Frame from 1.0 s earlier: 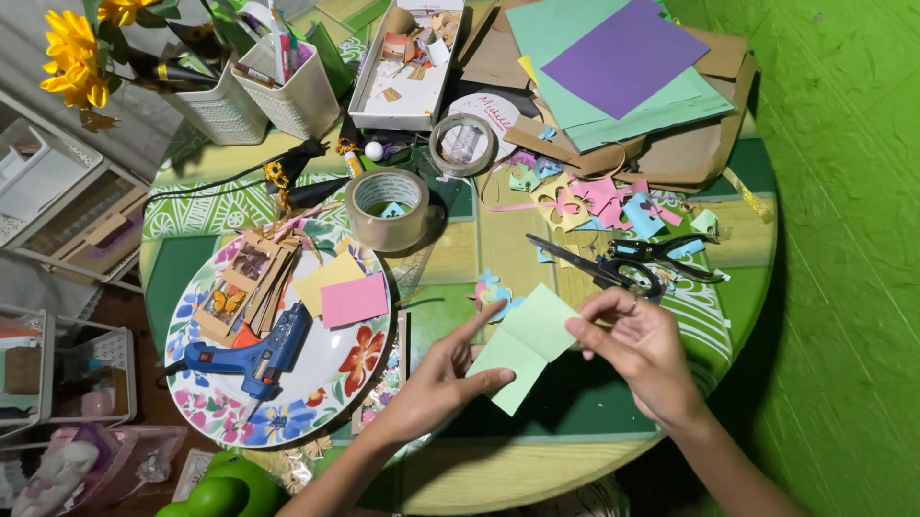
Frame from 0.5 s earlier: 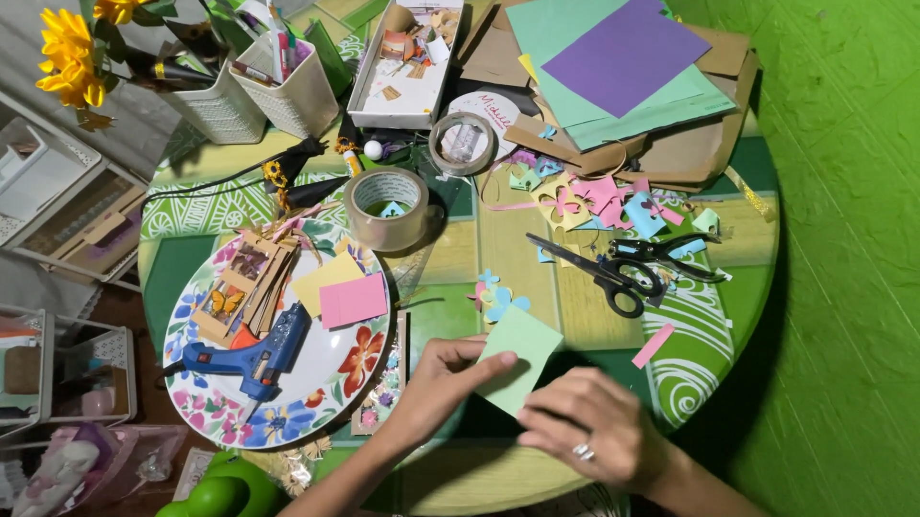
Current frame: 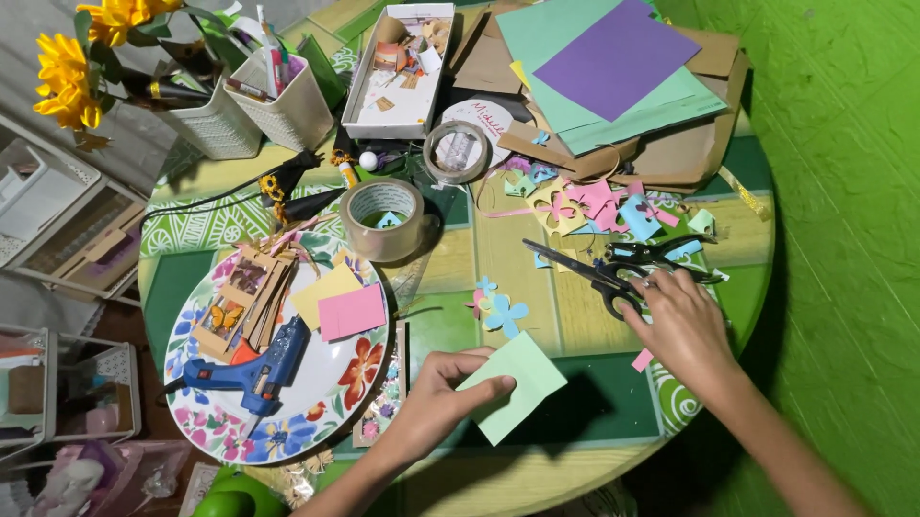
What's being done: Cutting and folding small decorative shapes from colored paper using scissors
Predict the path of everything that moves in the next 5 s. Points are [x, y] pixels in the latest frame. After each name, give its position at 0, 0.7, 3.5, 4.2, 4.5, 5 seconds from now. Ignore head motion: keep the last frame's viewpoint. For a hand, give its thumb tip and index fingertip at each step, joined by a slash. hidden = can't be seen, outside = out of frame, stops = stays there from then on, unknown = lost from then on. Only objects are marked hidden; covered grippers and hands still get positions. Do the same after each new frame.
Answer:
light green folded paper: [513, 386] [502, 353] [558, 423] [442, 336] [304, 324] [499, 24]
black scissors: [601, 279] [643, 432] [629, 467] [632, 388] [617, 267] [597, 252]
left hand: [514, 379]/[501, 407] [502, 343]/[519, 348] [560, 434]/[534, 452] [444, 343]/[443, 352] [306, 313]/[310, 315] [497, 19]/[501, 16]
right hand: [623, 309]/[633, 279] [675, 495]/[617, 468] outside [632, 402]/[621, 405] [635, 294]/[636, 272] [587, 92]/[573, 74]

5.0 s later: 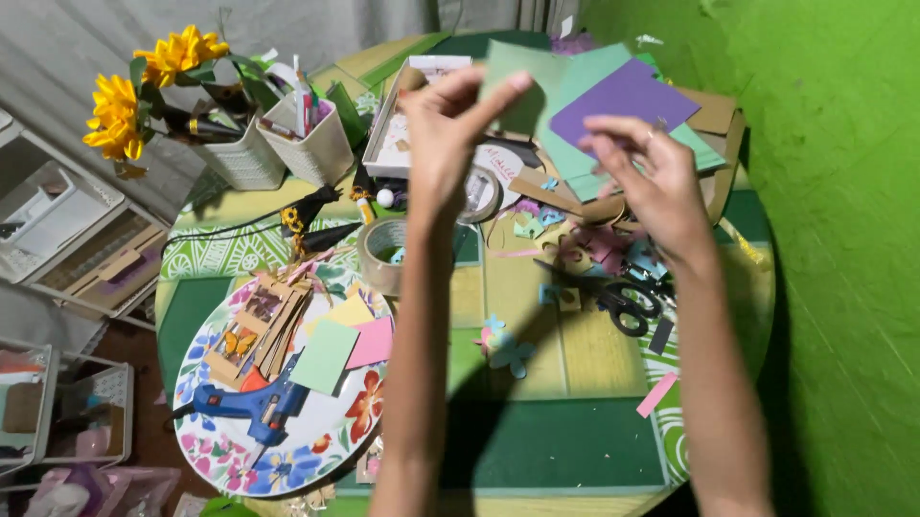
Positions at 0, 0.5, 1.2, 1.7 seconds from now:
light green folded paper: [523, 86] [551, 110] [570, 71] [566, 82]
left hand: [522, 82]/[525, 79] [532, 107]/[526, 105] [551, 96]/[546, 76] [545, 98]/[529, 60]
right hand: [599, 144]/[586, 127] [562, 92]/[567, 114] [588, 78]/[579, 88] [575, 83]/[589, 54]

